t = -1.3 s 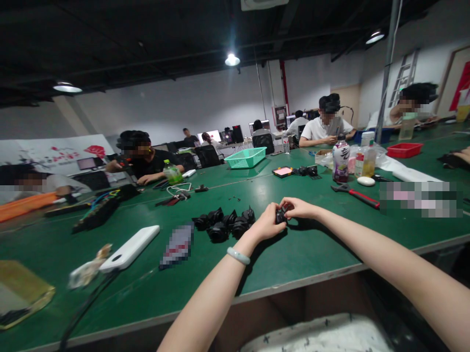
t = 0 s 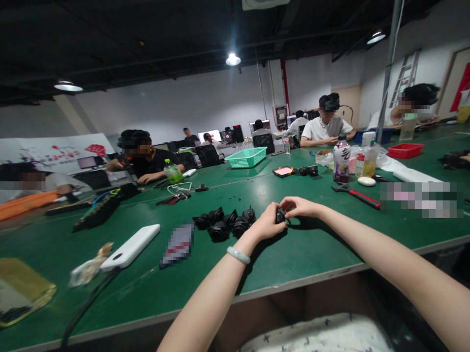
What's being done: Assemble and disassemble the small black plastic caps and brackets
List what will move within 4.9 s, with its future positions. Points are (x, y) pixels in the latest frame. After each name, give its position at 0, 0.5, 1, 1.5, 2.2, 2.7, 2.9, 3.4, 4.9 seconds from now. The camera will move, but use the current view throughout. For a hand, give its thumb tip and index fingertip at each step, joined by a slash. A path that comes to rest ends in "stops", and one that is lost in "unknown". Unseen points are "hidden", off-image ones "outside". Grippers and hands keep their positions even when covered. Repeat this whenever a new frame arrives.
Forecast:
right hand: (288, 218)/(280, 209) (288, 218)/(282, 211) (287, 218)/(282, 212) (286, 216)/(282, 213) (283, 210)/(288, 218) (285, 212)/(283, 213) (288, 218)/(281, 210) (287, 216)/(283, 212) (286, 214)/(283, 214)

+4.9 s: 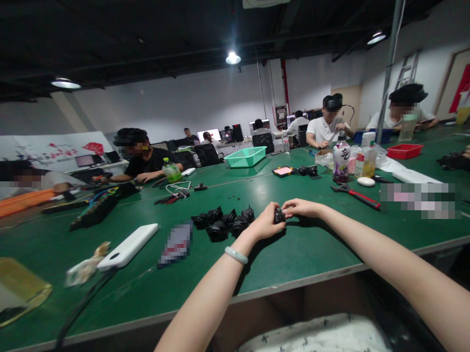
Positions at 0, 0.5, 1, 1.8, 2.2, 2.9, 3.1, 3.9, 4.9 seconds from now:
right hand: (285, 214)/(283, 214) (283, 209)/(284, 216) (285, 201)/(282, 209) stops

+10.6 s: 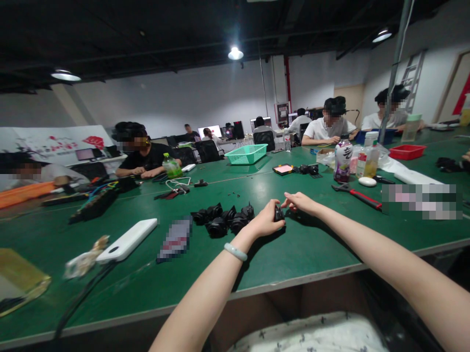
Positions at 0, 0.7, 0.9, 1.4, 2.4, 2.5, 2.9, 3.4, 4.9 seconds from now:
right hand: (285, 194)/(283, 208) (285, 196)/(282, 207) (284, 198)/(281, 207) (281, 208)/(283, 214) (281, 203)/(284, 212) stops

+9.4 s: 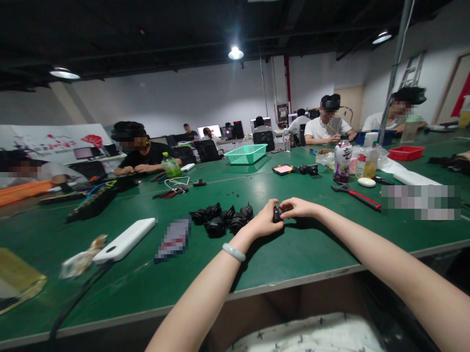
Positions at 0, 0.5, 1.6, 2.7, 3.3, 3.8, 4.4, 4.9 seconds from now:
right hand: (283, 219)/(280, 215) (280, 210)/(284, 217) (280, 209)/(279, 210) (281, 216)/(279, 213) (279, 208)/(282, 214) (282, 218)/(279, 212) (280, 211)/(283, 217) (279, 206)/(283, 214)

